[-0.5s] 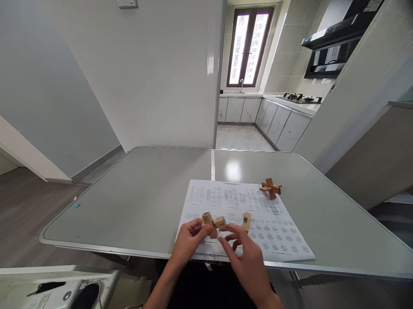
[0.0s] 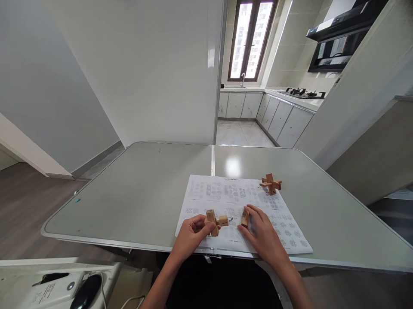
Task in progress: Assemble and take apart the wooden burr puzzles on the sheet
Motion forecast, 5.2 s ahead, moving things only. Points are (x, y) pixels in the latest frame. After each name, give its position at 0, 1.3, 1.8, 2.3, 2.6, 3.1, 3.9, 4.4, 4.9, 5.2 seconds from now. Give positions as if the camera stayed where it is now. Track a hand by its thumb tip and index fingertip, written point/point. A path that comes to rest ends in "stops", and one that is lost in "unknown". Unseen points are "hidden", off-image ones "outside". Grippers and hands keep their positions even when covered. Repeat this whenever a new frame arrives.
light wooden burr puzzle: (215, 222) (219, 234) (215, 230) (214, 230) (215, 230) (214, 225) (215, 233) (273, 201) (277, 201) (278, 201)
notched wooden puzzle piece: (245, 218) (222, 228) hidden hidden hidden hidden hidden hidden hidden hidden
left hand: (215, 222)/(216, 226) (217, 224)/(222, 214) (225, 240)/(219, 211) (219, 230)/(222, 214) (231, 253)/(222, 213) (227, 242)/(221, 216) (226, 255)/(222, 219) (221, 236)/(221, 215) (221, 233)/(222, 220) (221, 232)/(223, 222)
right hand: (242, 224)/(243, 208) (222, 229)/(226, 225) (226, 221)/(222, 224) (224, 224)/(218, 227) (223, 221)/(215, 226) (229, 220)/(217, 223) (225, 224)/(215, 229) (284, 204)/(280, 204) (286, 203)/(286, 206) (291, 207)/(293, 207)

